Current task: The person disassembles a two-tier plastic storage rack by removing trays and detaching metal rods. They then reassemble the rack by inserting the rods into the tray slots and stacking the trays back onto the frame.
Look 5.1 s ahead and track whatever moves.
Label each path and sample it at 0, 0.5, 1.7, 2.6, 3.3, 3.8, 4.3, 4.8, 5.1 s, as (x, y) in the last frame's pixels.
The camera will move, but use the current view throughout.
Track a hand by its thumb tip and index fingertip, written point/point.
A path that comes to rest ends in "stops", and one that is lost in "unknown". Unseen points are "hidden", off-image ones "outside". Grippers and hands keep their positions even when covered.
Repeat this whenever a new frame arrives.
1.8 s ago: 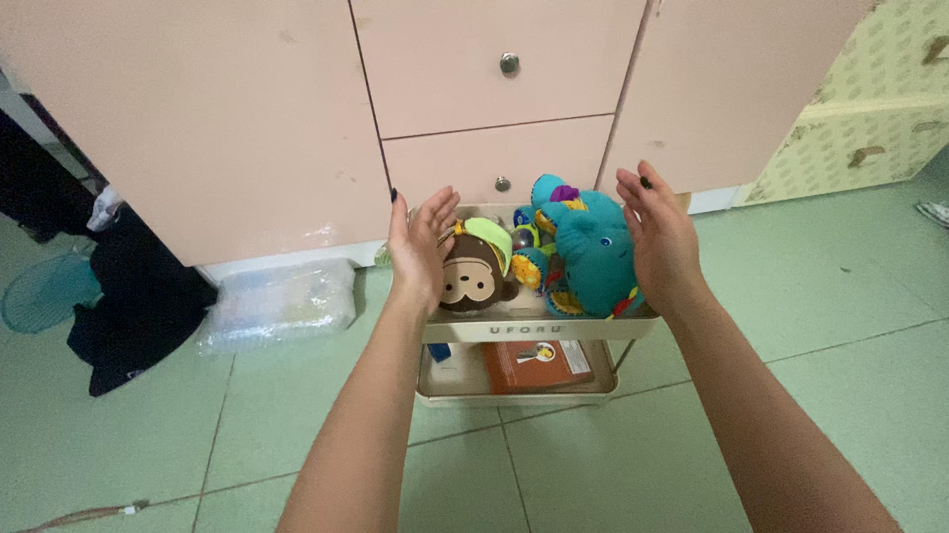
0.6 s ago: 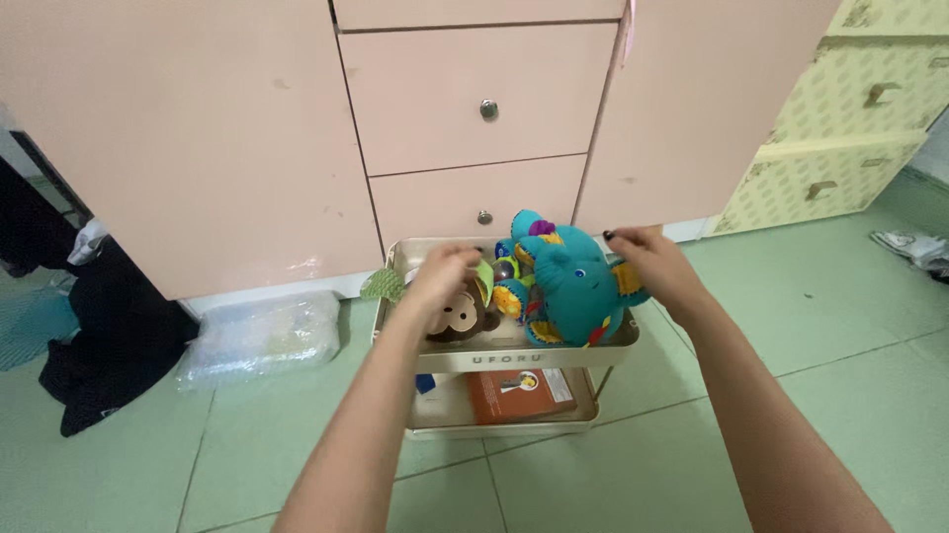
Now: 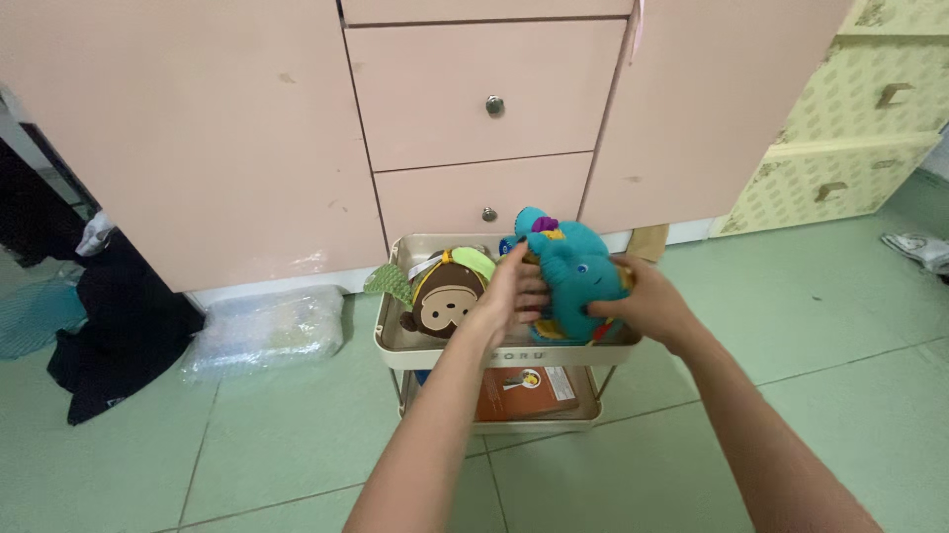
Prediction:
teal plush elephant: (568, 277) (627, 267) (796, 261) (656, 358) (652, 381) stops
brown plush monkey: (448, 293) (448, 293) (448, 293) (448, 293) (460, 288) (515, 258) (750, 246) (751, 355) (712, 383)
left hand: (522, 245)/(536, 270) (576, 296)/(568, 211) (764, 260)/(717, 255) (693, 338)/(694, 349) (458, 306)/(415, 279) (513, 298)/(487, 258) (654, 318)/(646, 297) (666, 329)/(663, 301) (615, 312)/(609, 286)
right hand: (590, 313)/(607, 261) (711, 256)/(697, 204) (813, 243)/(799, 212) (661, 361)/(685, 354) (523, 273)/(520, 250) (526, 277)/(540, 242) (797, 245)/(782, 235) (768, 368)/(764, 375) (731, 370)/(763, 367)

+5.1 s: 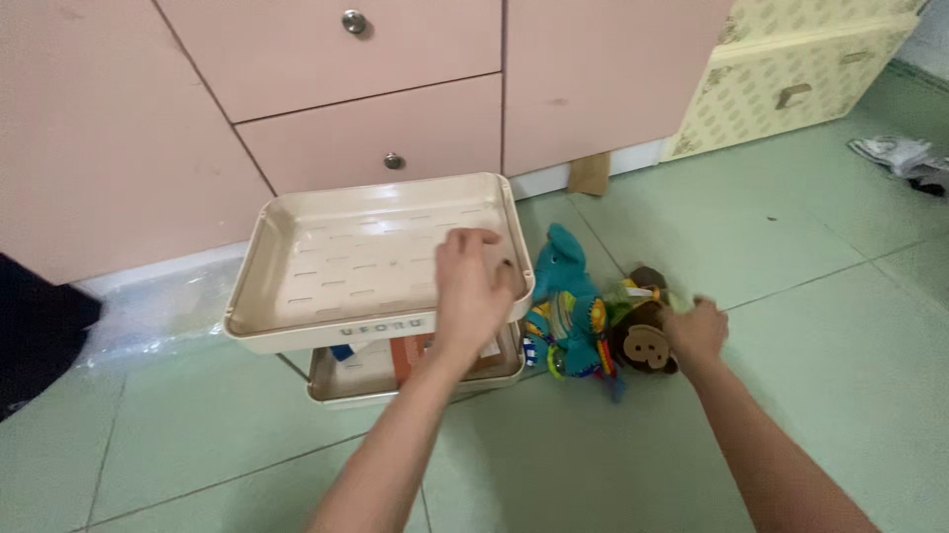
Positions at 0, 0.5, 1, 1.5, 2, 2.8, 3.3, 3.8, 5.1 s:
clear plastic tray: (380, 255) (380, 253) (381, 259) (362, 244) (306, 204) (22, 381) (166, 421) (199, 417) (171, 424)
left hand: (501, 269)/(492, 238) (271, 269)/(220, 252) (242, 285)/(241, 282) (224, 270)/(218, 269) (135, 202)/(131, 205) outside (48, 465)/(47, 461) (105, 466)/(97, 465) (260, 358)/(268, 339)
right hand: (660, 309)/(694, 302) (508, 243)/(552, 221) (519, 263)/(534, 258) (524, 245)/(529, 232) (494, 195)/(501, 187) (200, 374)/(206, 334) (300, 410)/(302, 389) (305, 416)/(312, 380) (473, 328)/(471, 306)

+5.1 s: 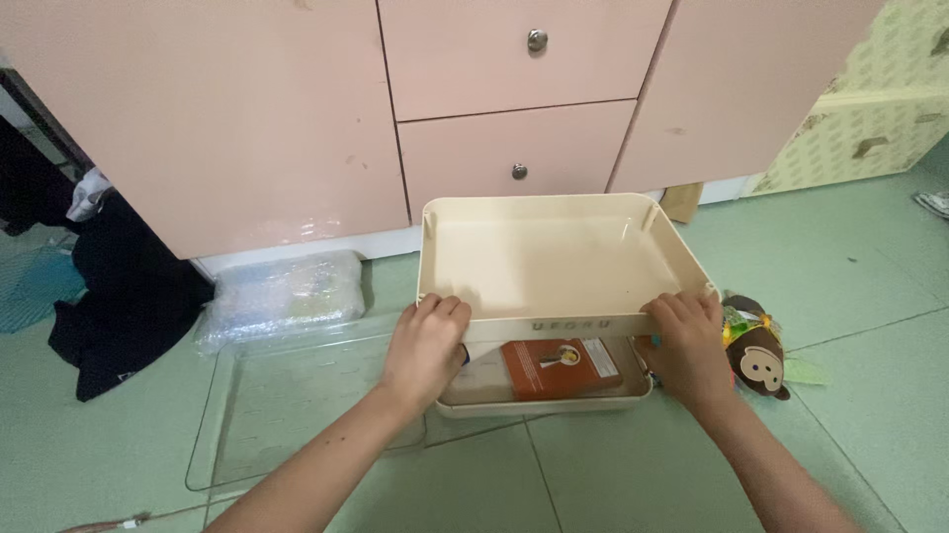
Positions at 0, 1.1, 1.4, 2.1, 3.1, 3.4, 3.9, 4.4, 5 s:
orange-brown book: (560, 366) (560, 366) (574, 392) (559, 355) (732, 444) (713, 426) (718, 447) (720, 412) (719, 415)
cream two-tier storage rack: (556, 301) (582, 344) (583, 338) (576, 313) (560, 291) (558, 292) (560, 294) (561, 300) (560, 290)
left hand: (444, 345)/(457, 328) (464, 330)/(468, 306) (474, 325)/(476, 298) (475, 314)/(481, 294) (467, 298)/(468, 279) (463, 300)/(466, 284) (463, 302)/(465, 282) (462, 312)/(462, 291) (460, 288)/(462, 273)
right hand: (641, 337)/(648, 316) (605, 416)/(607, 396) (598, 375)/(628, 382) (589, 358)/(596, 352) (779, 485)/(781, 484) (750, 458)/(772, 474) (756, 488)/(760, 507) (722, 439)/(739, 411) (543, 341)/(539, 314)

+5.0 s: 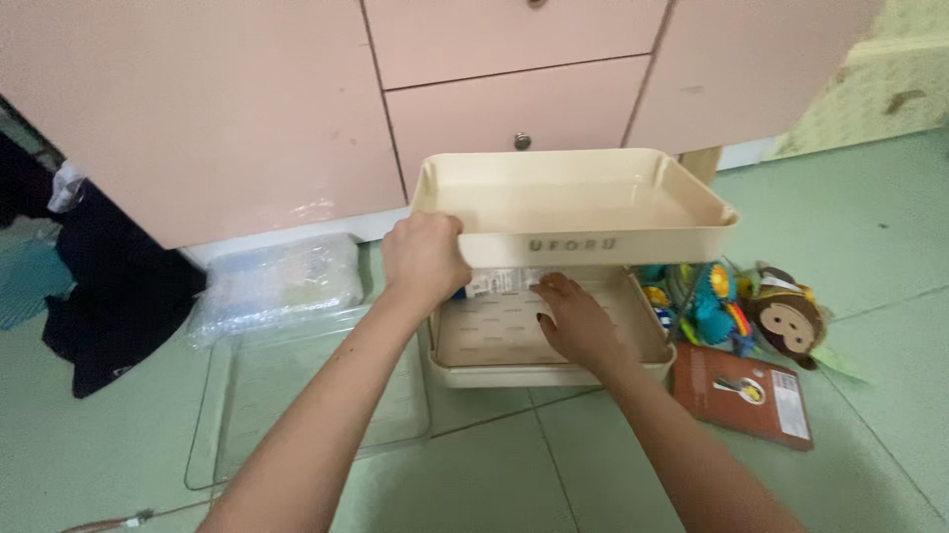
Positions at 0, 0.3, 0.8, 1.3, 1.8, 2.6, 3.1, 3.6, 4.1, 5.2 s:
clear plastic tray: (546, 323) (546, 323) (546, 323) (546, 323) (546, 323) (546, 323) (546, 323) (546, 323) (546, 323) (544, 349)
lotion tube with blue cap: (497, 283) (497, 283) (499, 284) (528, 293) (675, 321) (845, 413) (823, 411) stops
cream two-tier storage rack: (560, 264) (562, 254) (561, 250) (554, 250) (542, 251) (539, 249) (546, 255) (548, 277) (560, 281) (554, 274)
left hand: (452, 265)/(453, 249) (446, 237)/(451, 224) (444, 227)/(450, 210) (456, 219)/(454, 201) (453, 234)/(456, 205) (471, 252)/(457, 213) (457, 256)/(456, 229) (450, 301)/(456, 279) (454, 289)/(455, 257) (513, 370)/(508, 357)
right hand: (544, 318)/(539, 290) (536, 308)/(530, 260) (557, 303)/(546, 291) (591, 302)/(578, 287) (781, 350)/(770, 332) (854, 485)/(863, 462) (741, 324)/(773, 284) (634, 312)/(656, 258) (651, 287)/(668, 261) (624, 315)/(647, 290)

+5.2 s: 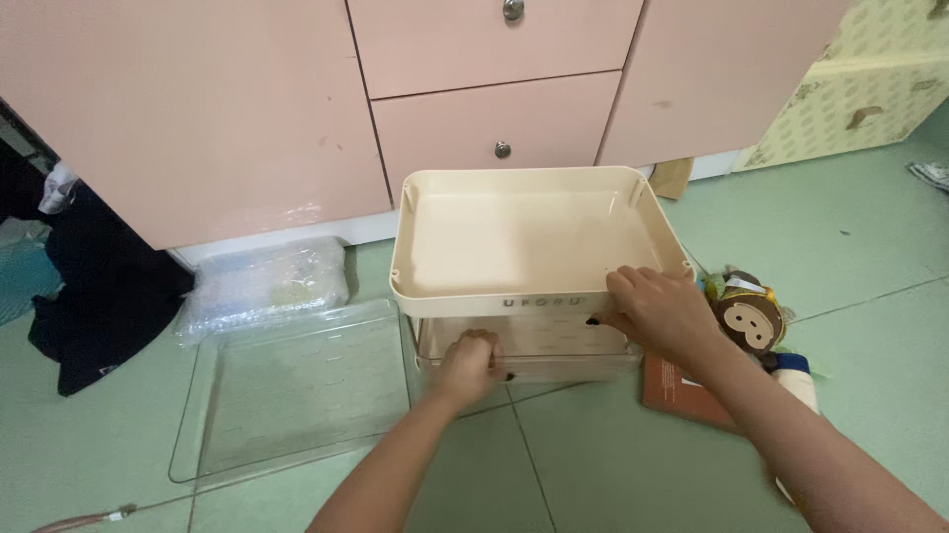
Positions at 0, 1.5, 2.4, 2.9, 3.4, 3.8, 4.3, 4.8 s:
clear plastic tray: (526, 351) (473, 483) (270, 374) (283, 373) (283, 371) (275, 382) stops
left hand: (496, 372)/(492, 359) outside (156, 415)/(151, 382) (172, 416)/(171, 375) (179, 416)/(179, 382) (254, 379)/(233, 345) (419, 320)/(388, 268) (421, 293)/(412, 277)
right hand: (601, 317)/(622, 294) (591, 473)/(591, 462) (384, 389)/(392, 370) (405, 365)/(418, 365) (403, 367)/(419, 372) (409, 345)/(430, 351) (520, 308)/(529, 240) (567, 290)/(541, 250)

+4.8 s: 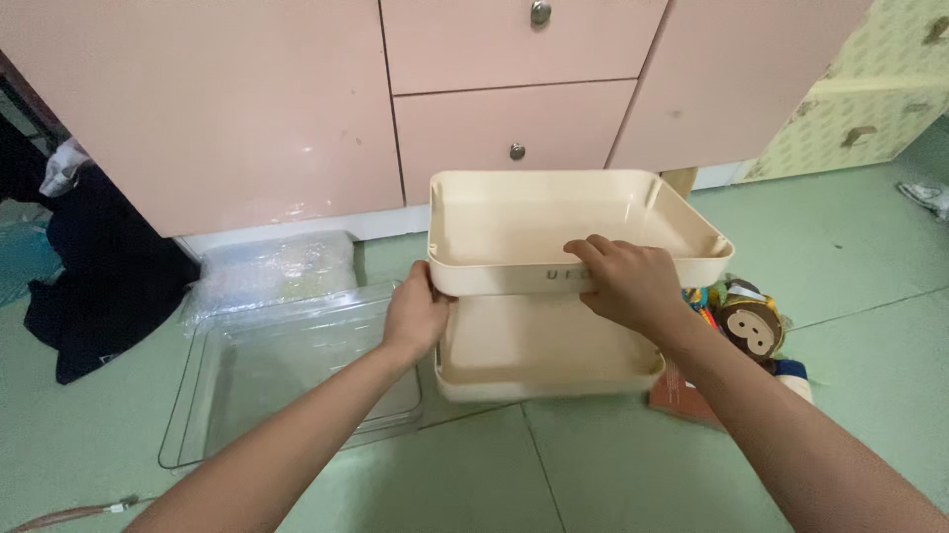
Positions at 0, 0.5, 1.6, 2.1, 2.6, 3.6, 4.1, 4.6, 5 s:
cream two-tier storage rack: (564, 286) (585, 343) (560, 329) (537, 319) (545, 327) (553, 307) (551, 300) (549, 294) (550, 290)
left hand: (446, 288)/(436, 271) (454, 325)/(424, 315) (463, 300)/(442, 263) (441, 318)/(418, 293) (564, 417)/(543, 363) (631, 398)/(623, 398) (620, 390)/(628, 392) (622, 383)/(614, 380) (632, 367)/(628, 367)
right hand: (592, 288)/(569, 249) (612, 277)/(604, 238) (633, 297)/(636, 308) (612, 275)/(601, 289) (649, 372)/(652, 307) (645, 407)/(641, 367) (636, 408)/(634, 374) (644, 330)/(630, 351) (630, 328)/(629, 335)

